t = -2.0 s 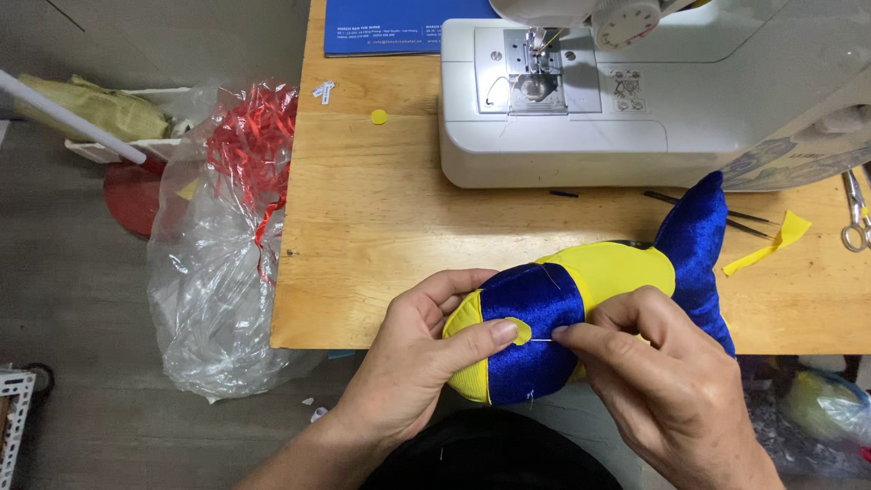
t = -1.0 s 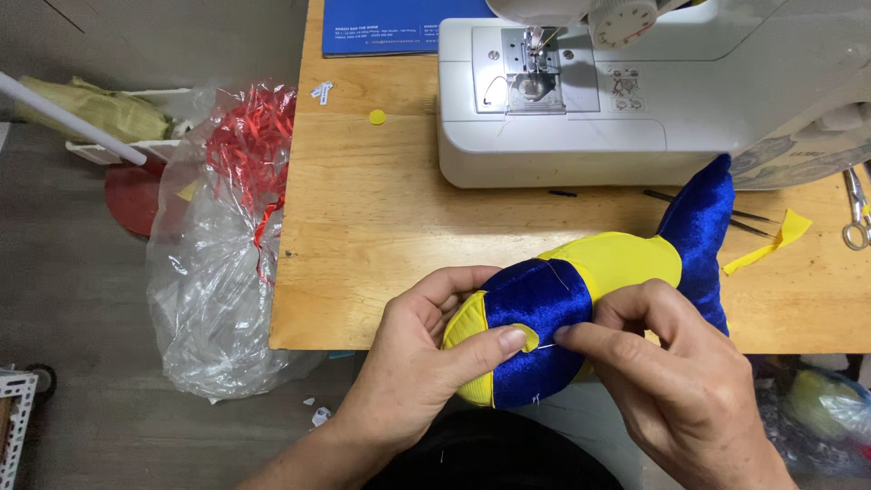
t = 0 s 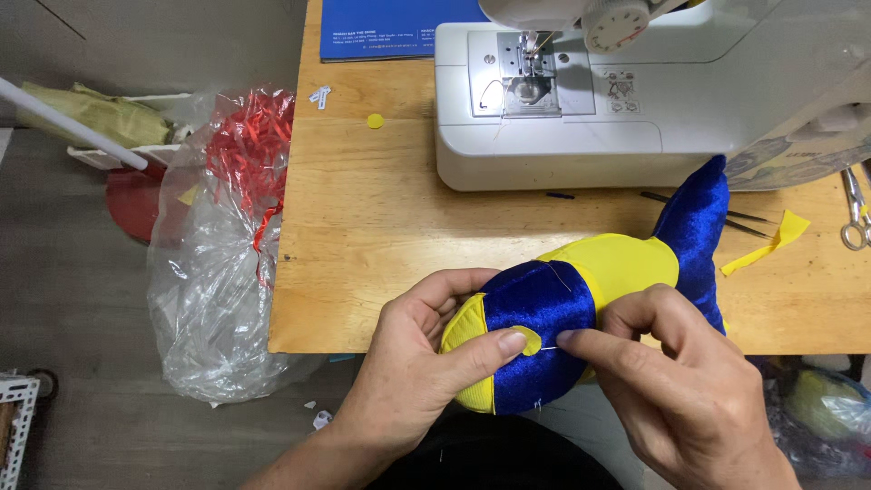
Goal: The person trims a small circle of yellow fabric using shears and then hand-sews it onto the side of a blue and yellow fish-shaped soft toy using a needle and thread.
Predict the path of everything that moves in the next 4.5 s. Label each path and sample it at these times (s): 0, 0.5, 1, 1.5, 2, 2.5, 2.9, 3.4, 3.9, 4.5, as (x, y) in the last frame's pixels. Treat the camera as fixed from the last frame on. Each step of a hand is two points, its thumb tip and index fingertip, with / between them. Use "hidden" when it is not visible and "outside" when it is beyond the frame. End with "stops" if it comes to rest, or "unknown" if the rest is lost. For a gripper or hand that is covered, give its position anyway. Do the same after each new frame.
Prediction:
right hand: (593, 351)/(563, 335) (597, 353)/(567, 340) (591, 352)/(564, 346) (597, 355)/(569, 344) (582, 362)/(562, 346) (573, 359)/(554, 344) (573, 360)/(554, 345) (573, 363)/(553, 350) (561, 363)/(549, 347) (523, 358)/(524, 333)

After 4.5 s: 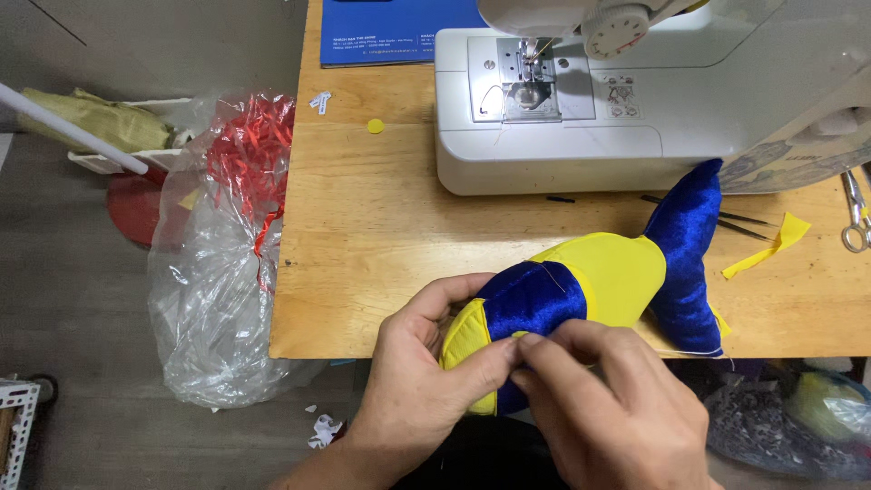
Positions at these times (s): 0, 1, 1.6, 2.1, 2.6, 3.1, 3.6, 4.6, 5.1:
blue and yellow fish soft toy: (582, 295) (577, 311) (576, 312) (587, 311) stops
small yellow fabric circle: (519, 336) (518, 336) (517, 335) (530, 340) (534, 344) (535, 343) (537, 344) stops
sewing needle with white thread: hidden hidden hidden (634, 364) (555, 364) stops
left hand: (521, 349)/(500, 284) (508, 333)/(498, 284) (506, 331)/(499, 285) (519, 335)/(506, 284) (522, 340)/(507, 286) stops

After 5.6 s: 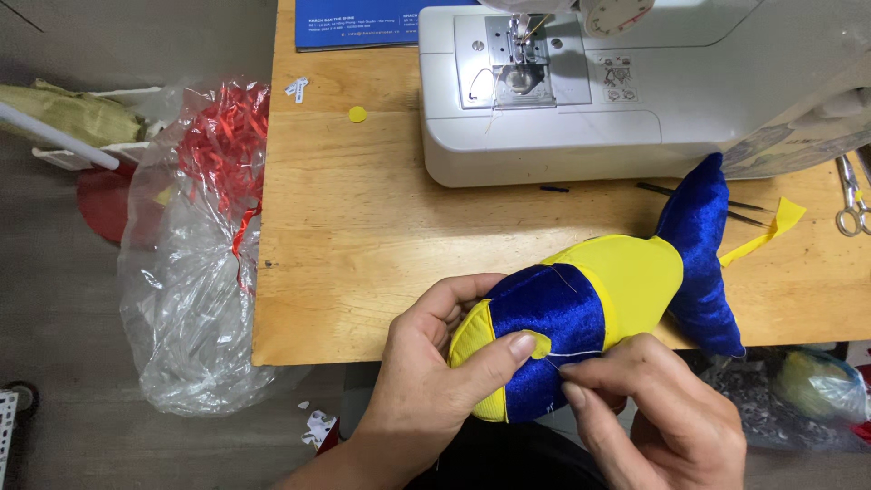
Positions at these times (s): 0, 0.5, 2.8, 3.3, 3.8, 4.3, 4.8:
blue and yellow fish soft toy: (592, 309) (592, 308) (603, 313) (601, 311) (609, 317) (613, 319) (616, 317)
small yellow fabric circle: (540, 346) (541, 345) (542, 337) (541, 333) (547, 331) (555, 351) (558, 348)
sewing needle with white thread: (555, 365) (554, 363) hidden hidden (628, 374) (678, 334) (606, 366)
left hand: (527, 342)/(509, 287) (528, 343)/(509, 286) (532, 333)/(518, 283) (530, 327)/(515, 279) (529, 328)/(519, 276) (560, 333)/(538, 299) (558, 334)/(538, 294)

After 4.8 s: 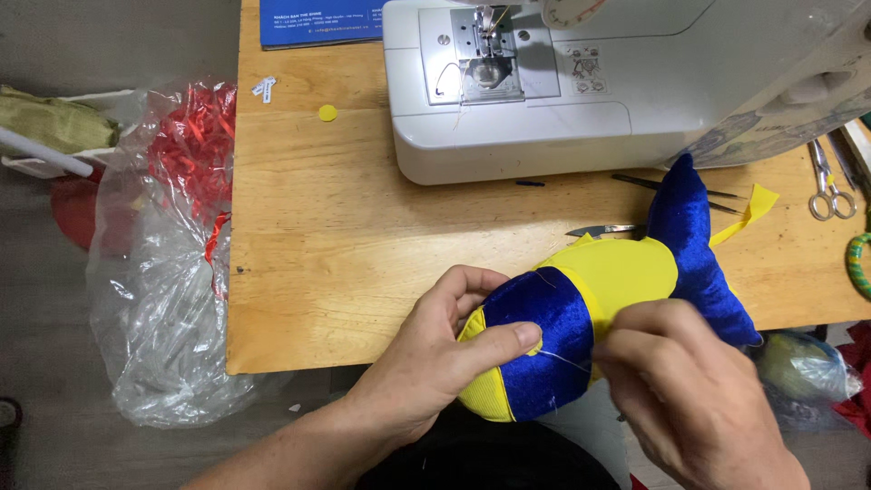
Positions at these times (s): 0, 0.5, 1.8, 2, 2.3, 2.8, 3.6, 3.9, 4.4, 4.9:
blue and yellow fish soft toy: (591, 312) (589, 300) (596, 299) (596, 298) (598, 299) (602, 300) (604, 301) (605, 300) (605, 301) (603, 289)
small yellow fabric circle: (535, 346) (538, 337) (547, 339) (547, 339) (551, 340) (557, 343) (558, 342) (559, 341) (558, 342) (558, 335)
sewing needle with white thread: (582, 362) (561, 345) (565, 348) (565, 347) (565, 348) (569, 352) stops
left hand: (533, 332)/(514, 291) (533, 329)/(518, 285) (543, 334)/(523, 284) (544, 336)/(525, 284) (548, 339)/(527, 283) (552, 342)/(531, 286) (552, 341)/(533, 285) (552, 338)/(534, 285) (554, 340)/(534, 287) (558, 339)/(532, 278)
right hand: (610, 371)/(601, 347) (593, 348)/(578, 338) (589, 353)/(582, 344) (588, 354)/(578, 344) (585, 355)/(576, 345) (591, 361)/(580, 350) (613, 364)/(577, 346) (615, 362)/(578, 346) (601, 366)/(578, 350) (591, 340)/(598, 340)

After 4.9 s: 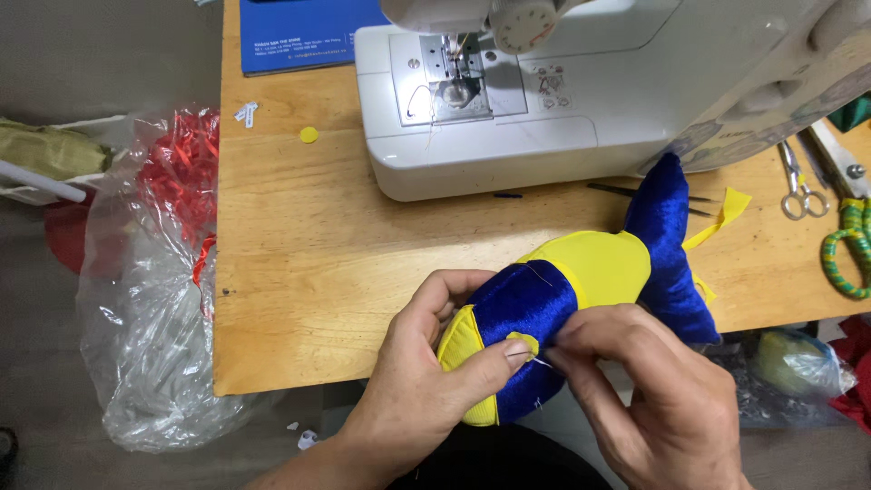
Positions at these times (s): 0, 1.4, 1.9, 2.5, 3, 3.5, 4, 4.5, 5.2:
blue and yellow fish soft toy: (569, 298) (558, 312) (558, 306) (566, 307) (567, 301) stops
small yellow fabric circle: (528, 344) (495, 314) (498, 310) (508, 320) (514, 328) (517, 330) stops
sewing needle with white thread: (542, 361) hidden hidden (626, 316) (535, 336) stops
left hand: (527, 349)/(504, 290) (490, 318)/(482, 270) (492, 311)/(483, 265) (500, 318)/(492, 267) (503, 325)/(495, 270) (508, 328)/(499, 274) (514, 328)/(501, 275) stops

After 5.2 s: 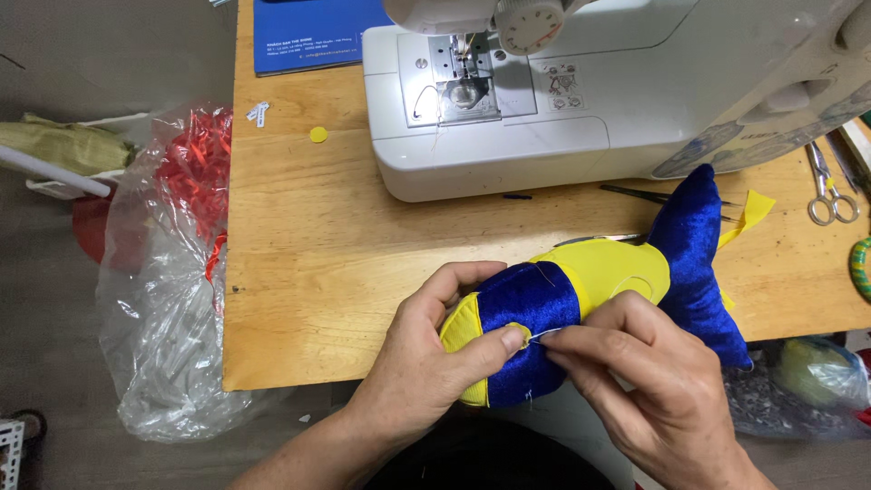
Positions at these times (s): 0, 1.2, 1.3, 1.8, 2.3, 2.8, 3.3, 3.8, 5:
sewing needle with white thread: (538, 338) (541, 370) (573, 352) (652, 327) (604, 322) (586, 332) (612, 368) (548, 347) (545, 345)
right hand: (554, 358)/(545, 339) (544, 378)/(536, 390) (659, 429)/(677, 418) (856, 368)/outside (645, 315)/(638, 312) (612, 332)/(612, 321) (635, 367)/(635, 370) (565, 346)/(561, 339) (592, 386)/(554, 360)

